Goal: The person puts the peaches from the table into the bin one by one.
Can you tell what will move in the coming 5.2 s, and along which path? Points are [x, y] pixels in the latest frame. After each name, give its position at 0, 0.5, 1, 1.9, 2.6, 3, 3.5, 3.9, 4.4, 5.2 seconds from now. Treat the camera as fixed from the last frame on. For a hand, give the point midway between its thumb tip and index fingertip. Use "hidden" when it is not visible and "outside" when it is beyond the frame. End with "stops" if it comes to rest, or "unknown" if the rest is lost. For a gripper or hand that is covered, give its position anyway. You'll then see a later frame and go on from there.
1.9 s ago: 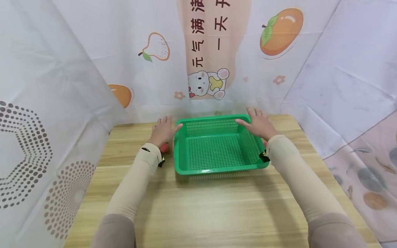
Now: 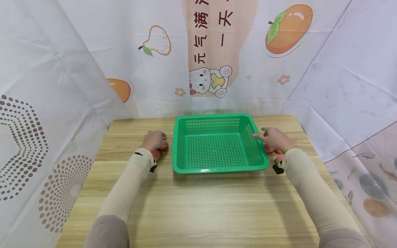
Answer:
red-pink peach: [164, 145] [164, 145] [164, 145] [164, 145] [164, 144] [165, 143] [163, 137] [164, 132] [163, 122] [176, 114]
left hand: [169, 141] [168, 143] [167, 144] [166, 146] [166, 145] [168, 145] [167, 137] [167, 131] [169, 122] [180, 113]
right hand: [262, 132] [263, 139] stops

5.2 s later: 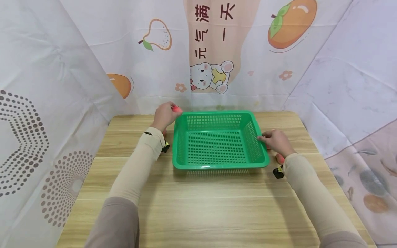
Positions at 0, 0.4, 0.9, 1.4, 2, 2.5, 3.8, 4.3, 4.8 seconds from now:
red-pink peach: [177, 110] [184, 109] [190, 111] [194, 115] [195, 121] hidden [193, 136] stops
left hand: [181, 109] [188, 108] [194, 111] [198, 114] [199, 124] [196, 130] [196, 133] [199, 130] [201, 125]

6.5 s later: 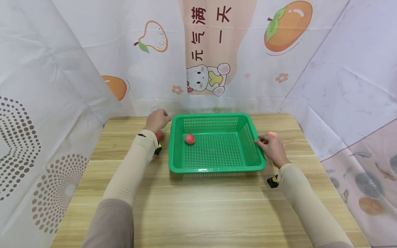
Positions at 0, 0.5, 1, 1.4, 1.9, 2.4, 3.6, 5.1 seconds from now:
left hand: [171, 117] [166, 120] [164, 120] [165, 130] [165, 134] [163, 136] [165, 138] [162, 134]

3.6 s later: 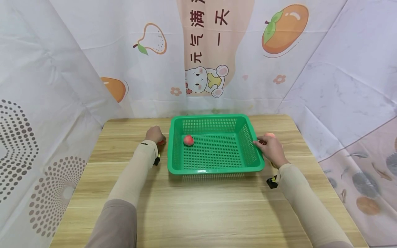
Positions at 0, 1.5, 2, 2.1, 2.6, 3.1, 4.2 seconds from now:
pale pink peach: [160, 140] [158, 136] [159, 133] [159, 132] [158, 129] [160, 126] [163, 118]
left hand: [164, 140] [161, 135] [161, 134] [161, 133] [160, 128] [162, 123] [166, 115]

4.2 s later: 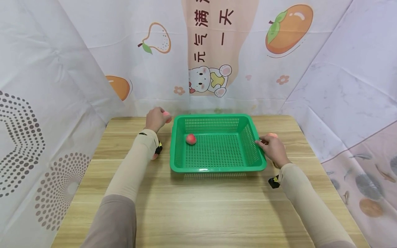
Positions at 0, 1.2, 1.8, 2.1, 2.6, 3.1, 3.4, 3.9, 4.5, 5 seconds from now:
pale pink peach: [166, 116] [174, 113] [178, 114] [180, 114] [184, 115] [188, 116] [190, 118] [193, 121] [197, 126] [199, 131]
left hand: [169, 114] [176, 111] [182, 112] [184, 113] [188, 113] [191, 115] [194, 117] [197, 120] [202, 125] [203, 129]

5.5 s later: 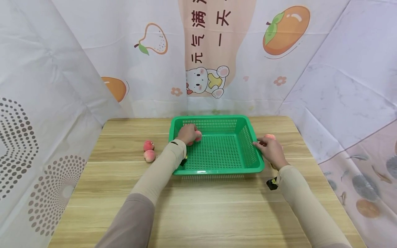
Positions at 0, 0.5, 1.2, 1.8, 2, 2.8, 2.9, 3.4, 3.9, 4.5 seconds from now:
left hand: [198, 137] [200, 138] [203, 136] [202, 136] [199, 135] [201, 128] [201, 127] [197, 124] [193, 120] [188, 119]

